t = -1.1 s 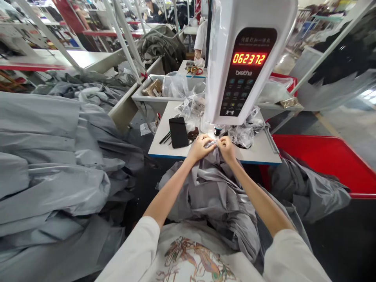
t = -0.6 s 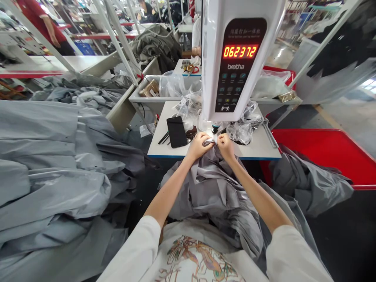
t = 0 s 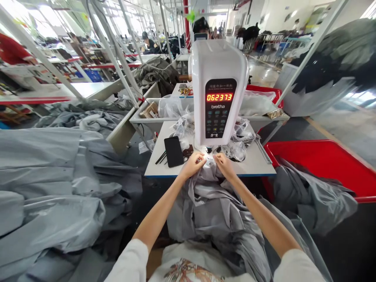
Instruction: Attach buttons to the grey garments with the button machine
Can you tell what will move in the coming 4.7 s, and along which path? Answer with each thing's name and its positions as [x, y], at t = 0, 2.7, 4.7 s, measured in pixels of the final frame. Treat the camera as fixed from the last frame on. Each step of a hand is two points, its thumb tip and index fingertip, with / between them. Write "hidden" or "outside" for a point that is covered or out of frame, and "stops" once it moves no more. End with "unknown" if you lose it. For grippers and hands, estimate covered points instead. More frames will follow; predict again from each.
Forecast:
grey garment: [211, 208] [200, 200] [223, 208]
left hand: [205, 159]/[203, 161] [193, 176]/[191, 187] [214, 203]/[209, 213]
right hand: [214, 156]/[215, 160] [209, 186]/[200, 179] [219, 155]/[219, 155]

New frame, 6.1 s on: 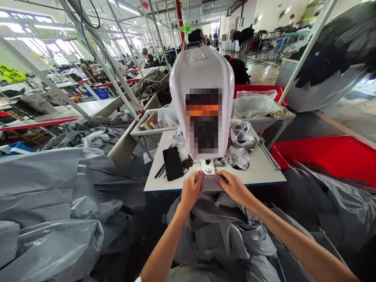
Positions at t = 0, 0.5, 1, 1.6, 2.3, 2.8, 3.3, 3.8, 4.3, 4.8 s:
grey garment: [219, 229] [213, 221] [211, 199] [211, 203] [218, 195] [221, 192] [209, 203] [221, 207] [225, 201] [224, 201]
left hand: [202, 172]/[202, 181] [204, 165]/[204, 173] [203, 167]/[202, 171] [203, 170]/[208, 168] stops
right hand: [216, 179]/[213, 179] [212, 166]/[216, 173] [212, 168]/[215, 175] [218, 169]/[215, 170] [228, 179]/[225, 174] unknown

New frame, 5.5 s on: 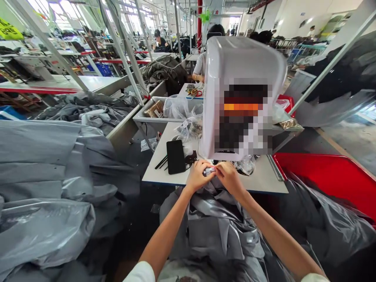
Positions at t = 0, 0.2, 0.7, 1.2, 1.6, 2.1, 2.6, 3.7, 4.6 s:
grey garment: [211, 223] [211, 224] [213, 188] [212, 190] [211, 193] [213, 196] [213, 196] [213, 196] [211, 205]
left hand: [213, 173]/[213, 168] [212, 173]/[212, 168] [210, 166]/[210, 170] stops
right hand: [216, 169]/[214, 171] [215, 170]/[213, 172] [214, 169]/[214, 172] [217, 169]/[214, 172] [218, 169]/[215, 172] [213, 167]/[212, 169] [214, 168]/[213, 170] [215, 171]/[211, 170] [218, 178]/[212, 170]

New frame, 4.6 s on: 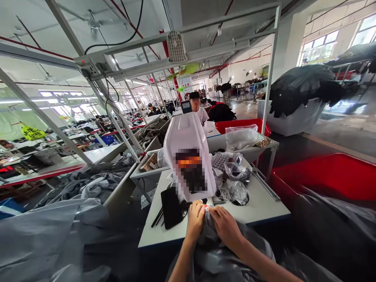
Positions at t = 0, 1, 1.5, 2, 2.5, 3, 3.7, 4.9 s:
grey garment: [214, 255] [220, 244] [224, 240] [223, 239] [224, 239] [223, 235] [224, 239] [216, 238]
right hand: [214, 216]/[206, 208] [229, 193]/[226, 194] [227, 193]/[223, 194] [228, 190]/[225, 192] [228, 191]/[225, 191] [228, 192]/[225, 194] [228, 190]/[226, 193] [220, 214]/[218, 215]

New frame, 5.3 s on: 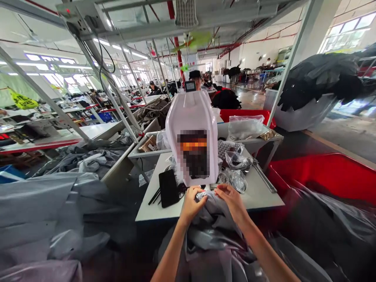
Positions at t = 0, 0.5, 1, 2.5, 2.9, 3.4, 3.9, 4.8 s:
grey garment: [213, 239] [213, 253] [211, 256] [211, 254] [212, 254] [212, 254] [212, 254] [213, 273]
right hand: [216, 189]/[217, 188] [211, 190]/[211, 188] [207, 191]/[205, 191] [204, 191]/[204, 192] [203, 193]/[204, 193] [203, 193]/[205, 191] [207, 188]/[211, 192] [209, 190]/[210, 191]

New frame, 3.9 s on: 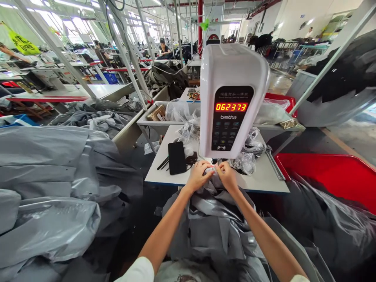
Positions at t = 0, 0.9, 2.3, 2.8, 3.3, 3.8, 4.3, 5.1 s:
grey garment: [213, 219] [211, 233] [211, 232] [214, 234] [213, 195] [213, 199] [222, 207] [242, 235]
left hand: [212, 171]/[213, 168] [210, 170]/[213, 168] [210, 170]/[212, 168] [209, 170]/[213, 169] [209, 169]/[209, 167] [208, 169]/[204, 173] [217, 189]/[209, 192] [236, 190]/[229, 194]
right hand: [216, 165]/[219, 169] [218, 167]/[218, 168] [213, 172]/[215, 170] [214, 172]/[215, 171] [215, 172]/[218, 170] [221, 166]/[221, 172] [228, 186]/[229, 189] [255, 192]/[252, 200]

